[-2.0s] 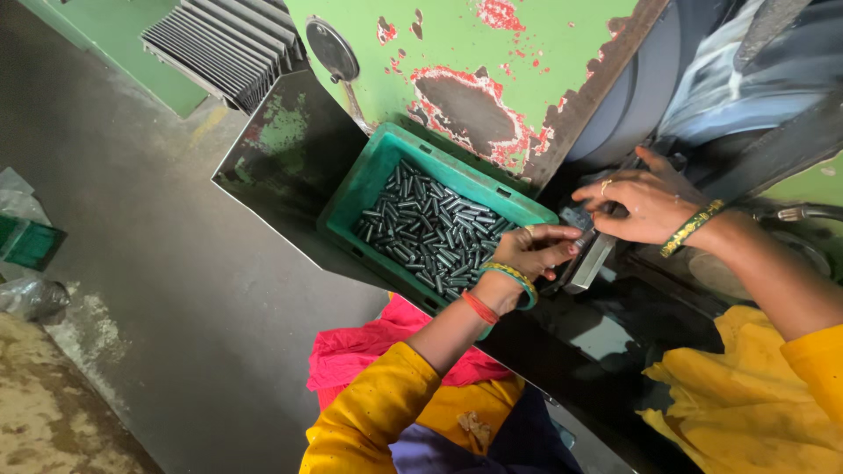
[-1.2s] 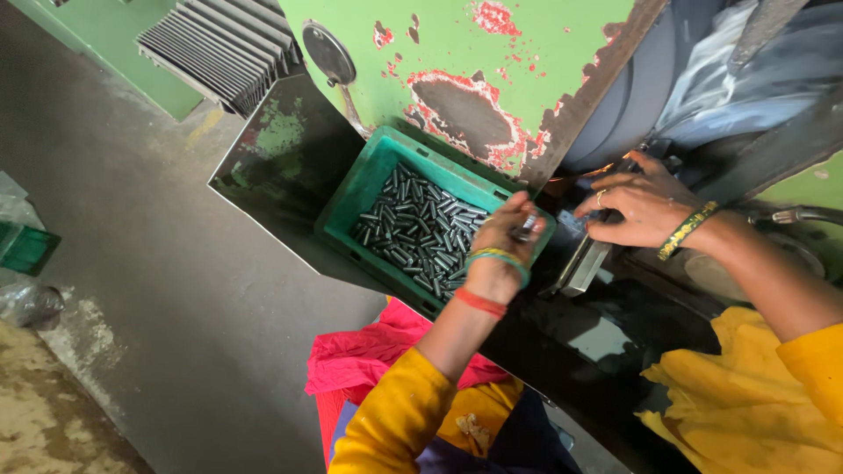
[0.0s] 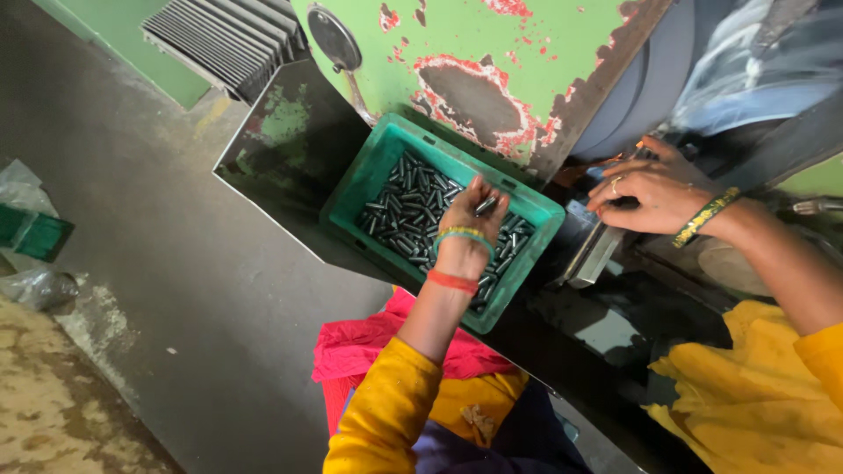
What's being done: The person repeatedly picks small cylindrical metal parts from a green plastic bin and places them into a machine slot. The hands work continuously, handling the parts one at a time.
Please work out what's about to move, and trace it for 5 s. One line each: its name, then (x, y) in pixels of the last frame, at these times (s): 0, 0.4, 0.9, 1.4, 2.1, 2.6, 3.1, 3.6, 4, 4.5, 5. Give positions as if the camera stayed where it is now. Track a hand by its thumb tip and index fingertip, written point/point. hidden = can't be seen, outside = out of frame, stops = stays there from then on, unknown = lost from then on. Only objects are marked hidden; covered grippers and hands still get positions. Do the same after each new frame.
small steel pin: (485, 205) (572, 226) (596, 224) hidden hidden hidden hidden hidden hidden hidden hidden
left hand: (486, 186)/(489, 182) (556, 229)/(561, 214) (587, 220)/(589, 214) (526, 208)/(522, 185) (496, 243)/(498, 228) (584, 224)/(592, 208) (489, 237)/(496, 225) (492, 247)/(499, 239) (498, 245)/(499, 233) (591, 236)/(590, 220) (495, 243)/(497, 235)
right hand: (604, 221)/(598, 212) (608, 213)/(600, 201) (610, 205)/(600, 207) (601, 225)/(593, 211) (609, 213)/(601, 205) (595, 224)/(587, 211) (600, 221)/(598, 212) (608, 214)/(603, 207) (609, 208)/(607, 203) (606, 200)/(591, 194) (605, 216)/(593, 202)

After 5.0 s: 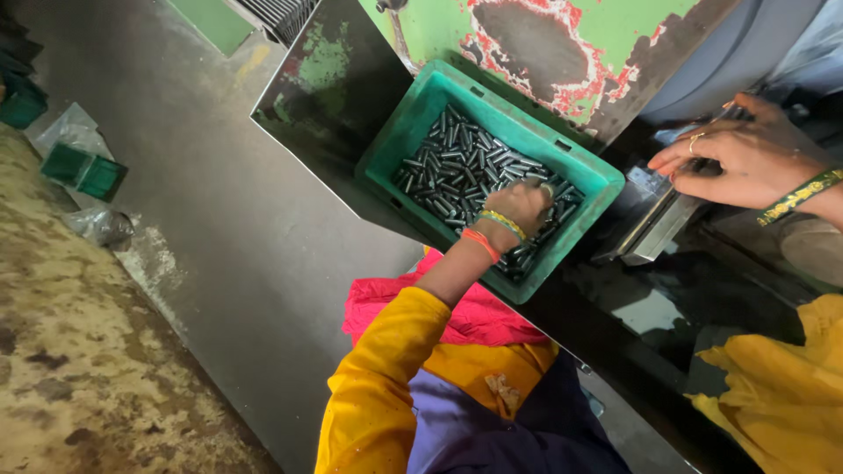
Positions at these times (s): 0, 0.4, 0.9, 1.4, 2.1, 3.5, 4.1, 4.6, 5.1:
left hand: (543, 208)/(546, 199) (557, 203)/(564, 186) (656, 213)/(652, 197) (585, 184)/(593, 173) (608, 201)/(606, 189) (547, 205)/(539, 195) (662, 203)/(665, 184) (589, 180)/(593, 168) (506, 236)/(511, 230)
right hand: (676, 184)/(663, 168) (680, 179)/(665, 163) (687, 167)/(667, 159) (681, 186)/(657, 157) (687, 175)/(665, 153) (687, 175)/(666, 147) (687, 164)/(663, 153) (684, 183)/(660, 155) (687, 177)/(665, 149)

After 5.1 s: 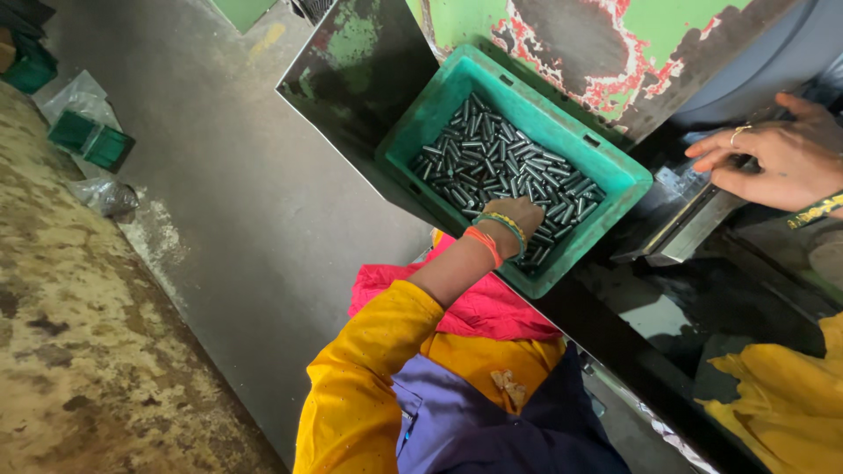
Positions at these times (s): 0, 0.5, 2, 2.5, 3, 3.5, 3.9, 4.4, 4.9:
small steel pin: hidden hidden hidden hidden (569, 177) (692, 191) hidden hidden hidden
left hand: (522, 228)/(528, 223) (651, 210)/(652, 201) (698, 189)/(703, 176) (545, 197)/(551, 193) (574, 208)/(581, 194) (690, 187)/(697, 161) (528, 199)/(536, 198) (528, 191)/(528, 184) (606, 189)/(617, 177)
right hand: (717, 179)/(696, 149) (713, 176)/(692, 170) (706, 191)/(699, 175) (719, 181)/(701, 176) (723, 177)/(705, 172) (706, 180)/(694, 153) (717, 193)/(700, 175) stops

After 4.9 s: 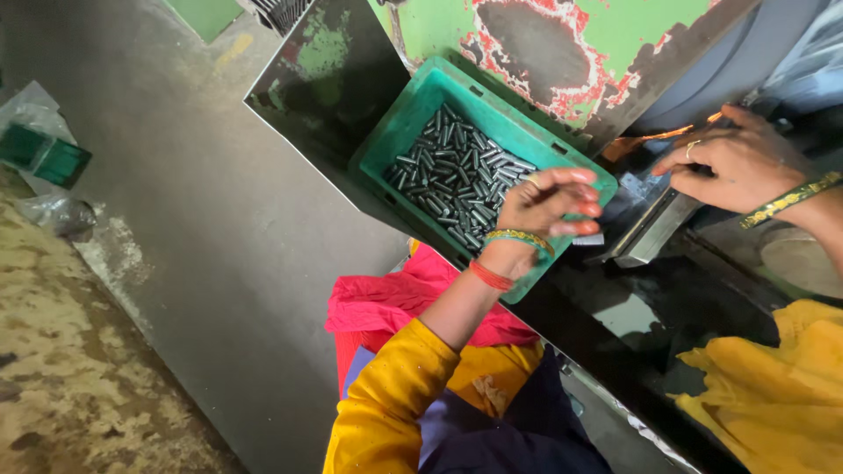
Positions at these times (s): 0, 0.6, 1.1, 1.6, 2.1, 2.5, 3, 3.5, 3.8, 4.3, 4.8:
small steel pin: hidden hidden (562, 201) (652, 190) hidden hidden hidden hidden hidden hidden hidden
left hand: (575, 189)/(585, 178) (513, 232)/(523, 227) (552, 206)/(554, 199) (646, 204)/(639, 187) (590, 162)/(594, 149) (508, 229)/(513, 220) (531, 228)/(534, 223) (657, 189)/(671, 171) (527, 173)/(525, 169) (534, 199)/(538, 191) (564, 183)/(563, 170)
right hand: (676, 181)/(666, 172) (683, 179)/(666, 168) (680, 176)/(668, 167) (667, 164)/(653, 159) (668, 206)/(648, 167) (684, 192)/(657, 163) (679, 180)/(673, 171) (664, 198)/(652, 157) (675, 197)/(654, 169) (672, 193)/(654, 170) (686, 181)/(664, 163)

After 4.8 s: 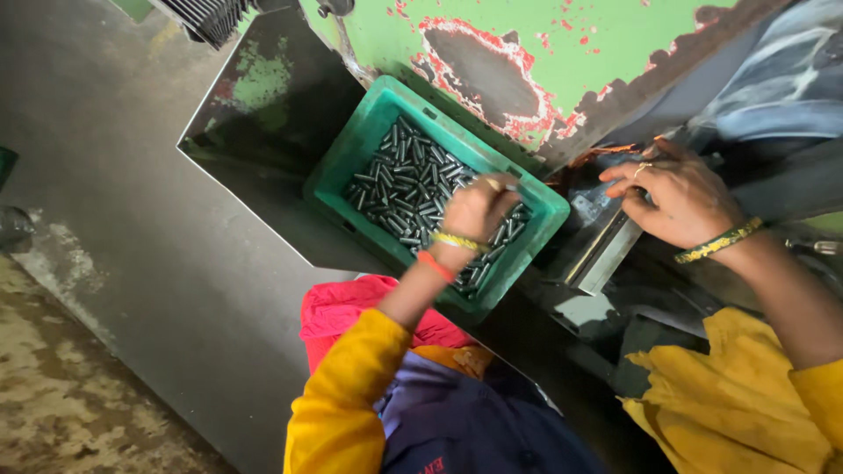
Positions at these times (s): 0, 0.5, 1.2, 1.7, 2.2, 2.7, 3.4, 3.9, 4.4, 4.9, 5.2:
left hand: (515, 196)/(514, 183) (569, 205)/(575, 186) (490, 211)/(495, 206) (587, 245)/(586, 228) (484, 200)/(491, 193) (492, 216)/(488, 201) (566, 205)/(573, 191) (499, 213)/(501, 211) (561, 243)/(562, 230) (518, 205)/(518, 198) (504, 218)/(509, 212)
right hand: (628, 196)/(608, 177) (597, 228)/(590, 188) (611, 214)/(589, 190) (610, 199)/(588, 185) (602, 232)/(591, 199) (617, 219)/(597, 198) (605, 231)/(593, 201) (611, 221)/(592, 195) (613, 201)/(592, 179) (606, 224)/(588, 194) (606, 219)/(593, 203)

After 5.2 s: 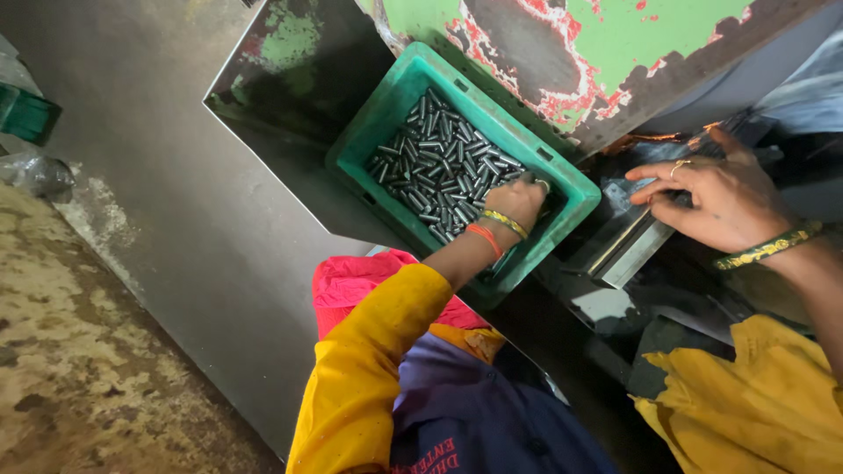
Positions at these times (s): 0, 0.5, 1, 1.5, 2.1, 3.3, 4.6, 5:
left hand: (535, 200)/(541, 193) (565, 203)/(558, 191) (625, 208)/(643, 193) (537, 196)/(542, 195) (611, 215)/(605, 203) (532, 212)/(536, 208) (520, 210)/(524, 203) (568, 199)/(568, 185)
right hand: (648, 208)/(636, 190) (663, 192)/(643, 171) (644, 212)/(635, 172) (656, 207)/(641, 190) (664, 189)/(646, 165) (661, 199)/(640, 175) (665, 197)/(653, 199) (669, 192)/(650, 166)

